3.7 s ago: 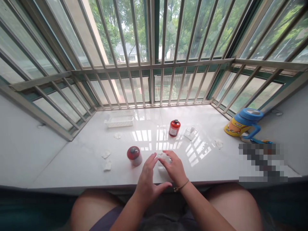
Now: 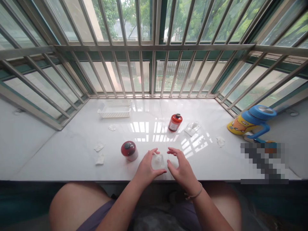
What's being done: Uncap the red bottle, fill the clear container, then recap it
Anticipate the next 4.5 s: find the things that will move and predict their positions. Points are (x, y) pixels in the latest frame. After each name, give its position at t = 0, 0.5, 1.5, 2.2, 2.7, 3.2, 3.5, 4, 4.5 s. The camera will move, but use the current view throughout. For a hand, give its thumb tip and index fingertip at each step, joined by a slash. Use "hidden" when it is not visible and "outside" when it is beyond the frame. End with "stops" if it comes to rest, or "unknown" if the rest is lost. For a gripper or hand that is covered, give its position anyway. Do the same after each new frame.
white pump top: (159, 158) (160, 158) (163, 160) (168, 162) (216, 148) (229, 146) stops
dark red round bottle: (129, 151) (129, 151) (129, 151) (129, 151) (129, 151) (129, 151) (129, 151) (129, 151) (136, 151)
left hand: (164, 170)/(157, 150) (164, 171)/(157, 150) (163, 169)/(158, 150) (163, 170)/(157, 150) (164, 170)/(157, 150) (163, 169)/(158, 150) (164, 173)/(160, 152) (137, 146)/(129, 135) (141, 146)/(138, 147)
right hand: (170, 160)/(169, 149) (163, 161)/(168, 149) (162, 163)/(169, 148) (167, 165)/(173, 150) (209, 146)/(219, 141) (224, 144)/(227, 142) (223, 144)/(225, 144) (163, 171)/(166, 153) (159, 166)/(164, 152)

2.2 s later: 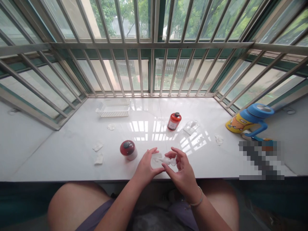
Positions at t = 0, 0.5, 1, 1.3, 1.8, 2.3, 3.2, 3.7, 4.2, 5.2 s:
clear square bottle: (156, 162) (157, 161) (157, 161) (158, 163) (158, 163) (161, 160) (172, 149) stops
white pump top: (167, 161) (214, 147) (227, 145) stops
dark red round bottle: (128, 151) (128, 151) (128, 151) (128, 151) (128, 151) (135, 151) (149, 155) (151, 155) (152, 156) (153, 153)
black bottle cap: (126, 146) (126, 146) (126, 146) (126, 146) (126, 146) (132, 146) (149, 152) (150, 152) stops
left hand: (162, 169)/(157, 149) (163, 169)/(157, 149) (163, 168)/(157, 149) (163, 172)/(159, 151) (136, 145)/(128, 134) (140, 146)/(138, 146) (155, 149)/(154, 152) unknown
right hand: (166, 164)/(172, 149) (208, 145)/(217, 139) (223, 142)/(225, 141) (221, 143)/(223, 142) (162, 170)/(165, 152) (158, 165)/(163, 151) (168, 158)/(174, 145) (135, 176)/(151, 150) (156, 168)/(164, 154) (150, 156)/(153, 146)

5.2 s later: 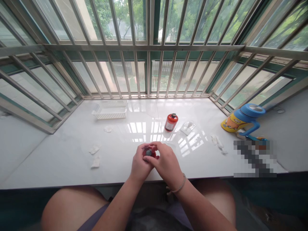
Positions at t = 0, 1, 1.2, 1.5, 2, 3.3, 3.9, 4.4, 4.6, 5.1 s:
black bottle cap: (149, 153) (149, 154) (147, 155) (148, 154) (149, 153) (174, 144) (197, 149) stops
left hand: (156, 156)/(149, 146) (156, 156)/(154, 150) (156, 157)/(154, 152) (157, 156)/(154, 152) (159, 155)/(147, 149) (158, 157)/(150, 150) stops
right hand: (147, 158)/(150, 147) (154, 147)/(155, 144) (148, 151)/(151, 144) (152, 146)/(153, 143) (149, 155)/(150, 149) (173, 148)/(171, 141) (194, 150)/(195, 150) (180, 155)/(183, 143) (169, 158)/(175, 142) (167, 157)/(173, 145)

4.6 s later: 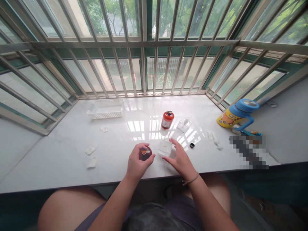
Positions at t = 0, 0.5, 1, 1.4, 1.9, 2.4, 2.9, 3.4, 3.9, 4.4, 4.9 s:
clear square bottle: (165, 148) (165, 149) (160, 152) (159, 152) (159, 155) (163, 156) (163, 156) (163, 155) (162, 155) (161, 155) (159, 155)
dark red round bottle: (145, 154) (145, 155) (145, 156) (146, 157) (142, 159) (147, 160) stops
left hand: (152, 154)/(147, 150) (152, 157)/(146, 149) (153, 160)/(145, 147) (153, 163)/(147, 148) (147, 165)/(144, 146) (152, 168)/(148, 151) stops
right hand: (165, 155)/(171, 139) (164, 154)/(169, 143) (163, 161)/(164, 144) (164, 160)/(161, 143) (164, 162)/(161, 144) (167, 164)/(162, 147) (167, 163)/(161, 146) (169, 163)/(159, 146) (168, 162)/(157, 145) (168, 161)/(155, 145) (168, 160)/(154, 144)

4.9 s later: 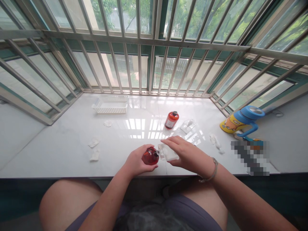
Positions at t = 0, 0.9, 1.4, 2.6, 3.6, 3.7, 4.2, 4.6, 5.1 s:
right hand: (172, 159)/(159, 142) (172, 159)/(159, 142) (173, 158)/(159, 143) (174, 156)/(160, 143) (176, 153)/(161, 141) (176, 153)/(160, 141) stops

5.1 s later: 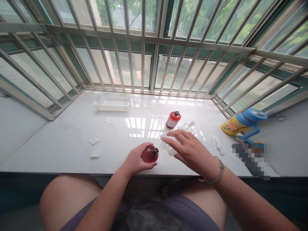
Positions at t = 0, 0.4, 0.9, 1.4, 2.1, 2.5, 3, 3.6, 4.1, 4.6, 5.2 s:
clear square bottle: (170, 146) (170, 146) (170, 145) (169, 144) (168, 142) (168, 142) (167, 141) (166, 140) (165, 140) (164, 139) (163, 139)
right hand: (178, 150)/(162, 140) (177, 150)/(163, 140) (175, 148)/(162, 139) (174, 146)/(161, 140) (174, 145)/(160, 140) (173, 145)/(159, 140) (172, 145)/(159, 141) (172, 145)/(158, 142) (171, 145)/(157, 142) (168, 147)/(156, 143) (168, 146)/(156, 144)

